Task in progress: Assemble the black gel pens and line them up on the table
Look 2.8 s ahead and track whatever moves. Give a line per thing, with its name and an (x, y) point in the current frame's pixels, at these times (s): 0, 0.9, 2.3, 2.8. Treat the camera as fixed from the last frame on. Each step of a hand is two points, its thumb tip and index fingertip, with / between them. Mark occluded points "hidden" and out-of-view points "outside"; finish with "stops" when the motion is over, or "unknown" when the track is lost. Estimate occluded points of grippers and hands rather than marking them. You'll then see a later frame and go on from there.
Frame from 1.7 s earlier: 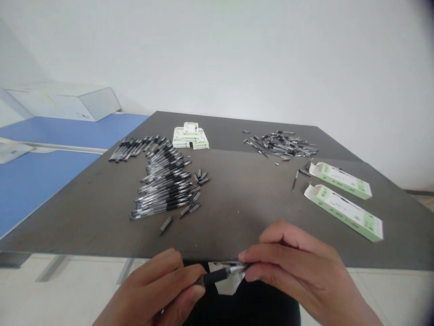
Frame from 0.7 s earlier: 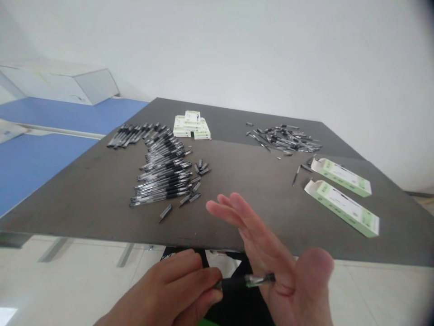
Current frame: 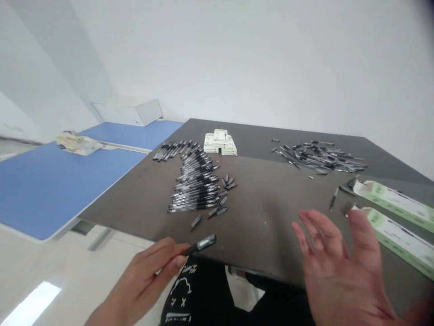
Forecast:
black gel pen: (186, 253) (188, 213) (192, 204) (191, 201)
clear pen cap with black clip: (206, 242) (207, 212) (212, 211) (210, 212)
clear pen cap with black clip: (222, 212) (222, 212) (223, 216) (230, 218)
left hand: (183, 257)/(196, 254) (183, 218)/(186, 215) (191, 213)/(189, 213) (184, 206)/(185, 207)
right hand: outside/(351, 209) (256, 236)/(255, 229) (231, 222)/(222, 214) (231, 224)/(230, 220)

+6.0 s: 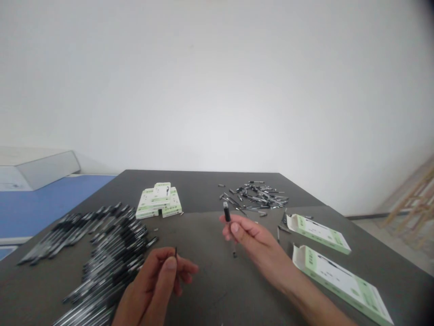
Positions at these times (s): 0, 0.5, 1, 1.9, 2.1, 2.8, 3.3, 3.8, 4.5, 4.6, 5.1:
clear pen cap with black clip: (176, 254) (190, 259) (196, 265) (210, 277) (205, 283) (207, 276) (212, 284) (214, 286) (215, 286) (216, 288) outside
clear pen barrel with black grip: (229, 225) (191, 281) (195, 299) (179, 285) (179, 289) (179, 280) (185, 284) (186, 285) (185, 287) (185, 291) outside
thin ink refill: (278, 235) (278, 235) (278, 235) (278, 235) (278, 235) (279, 244) (278, 242) (268, 226) (253, 226) (256, 229) (267, 272)
left hand: (175, 258)/(182, 262) (184, 259)/(192, 271) (196, 269)/(199, 293) (203, 284)/(200, 287) (204, 285)/(206, 287) (207, 280)/(200, 292) (216, 285)/(196, 304) (218, 289)/(201, 306) (216, 292)/(203, 307) (218, 295)/(205, 308) outside
right hand: (233, 223)/(219, 221) (186, 292)/(193, 276) (198, 291)/(191, 277) (212, 281)/(206, 277) (207, 289)/(200, 281) (275, 236)/(294, 248) (277, 241)/(284, 245) (264, 228)/(271, 234) (253, 229)/(241, 223) (251, 237)/(243, 224) (277, 251)/(264, 278)

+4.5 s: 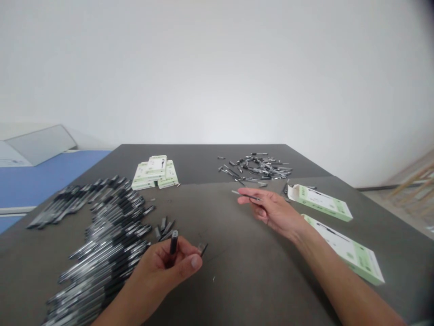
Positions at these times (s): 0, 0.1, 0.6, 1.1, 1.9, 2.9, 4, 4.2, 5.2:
clear pen cap with black clip: (203, 249) (205, 251) (228, 285) (231, 293) (230, 288) (213, 274) (216, 266) (216, 265) (239, 302)
clear pen barrel with black grip: (173, 250) (173, 252) (189, 283) (195, 285) (197, 282) (180, 266) (184, 258) (185, 256) (202, 288)
thin ink refill: (247, 196) (249, 198) (252, 238) (249, 237) (220, 253) (184, 238) (188, 232) (188, 231) (217, 259)
silver cone pen tip: (254, 193) (254, 193) (254, 193) (254, 193) (254, 193) (254, 193) (255, 192) (243, 194) (216, 246)
left hand: (201, 254)/(193, 265) (204, 257)/(195, 266) (226, 294)/(219, 297) (230, 304)/(220, 308) (229, 295)/(214, 306) (209, 270)/(202, 284) unknown
right hand: (246, 198)/(235, 193) (243, 205)/(236, 194) (265, 218)/(249, 243) (251, 228)/(236, 260) (216, 265)/(204, 254) (201, 306)/(201, 276) (252, 191)/(254, 191) (243, 191)/(239, 193) (214, 241)/(212, 236)

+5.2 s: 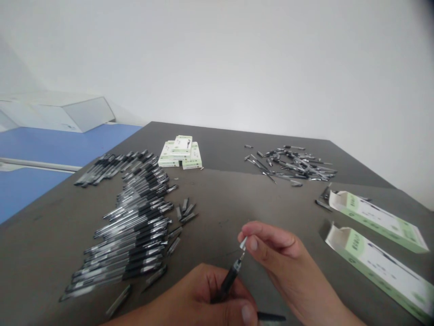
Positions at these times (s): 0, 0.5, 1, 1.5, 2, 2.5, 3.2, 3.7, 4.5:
clear pen cap with black clip: (271, 319) (269, 317) (265, 308) (265, 304) (262, 302) (261, 303) (265, 310) stops
clear pen barrel with black grip: (224, 286) (225, 285) (224, 282) (225, 280) (224, 275) (223, 274) (223, 276) (223, 278) (224, 282)
silver cone pen tip: (243, 244) (242, 249) (236, 256) (236, 252) (233, 249) (230, 248) (232, 248) (231, 249) (232, 253)
left hand: (265, 320)/outside (267, 312)/outside (260, 302)/outside (259, 295)/(252, 324) (257, 293)/(255, 323) (255, 293)/(255, 322) (257, 302)/outside (257, 303)/outside (258, 308)/outside
right hand: (246, 239)/(242, 232) (245, 247)/(248, 249) (238, 253)/(240, 251) (238, 261)/(230, 247) (244, 248)/(215, 238) (235, 246)/(209, 245) (224, 257)/(218, 253) (232, 251)/(213, 252) (231, 259)/(222, 256)

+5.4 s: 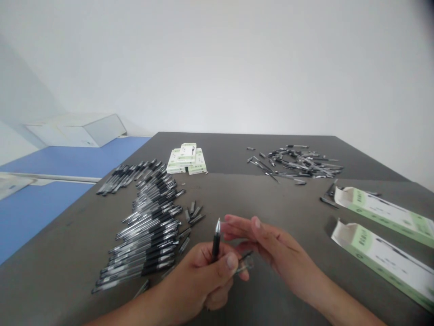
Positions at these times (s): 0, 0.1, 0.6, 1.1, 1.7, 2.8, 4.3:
clear pen cap with black clip: (245, 261) (241, 249) (255, 222) (264, 228) (257, 233) (254, 250) (257, 257)
clear pen barrel with black grip: (216, 250) (212, 243) (210, 243) (232, 258) (234, 251) (236, 258) (229, 267)
silver cone pen tip: (218, 226) (213, 220) (211, 221) (242, 246) (245, 242) hidden hidden
left hand: (239, 258)/(241, 280) (233, 248)/(232, 268) (229, 241)/(234, 265) (235, 249)/(234, 280) (234, 253)/(240, 266) (239, 262)/(243, 272) (243, 267)/(244, 287)
right hand: (249, 223)/(223, 223) (244, 236)/(224, 226) (252, 227)/(240, 226) (257, 241)/(267, 227) (274, 233)/(261, 236) (266, 250)/(252, 245) (301, 272)/(251, 202)

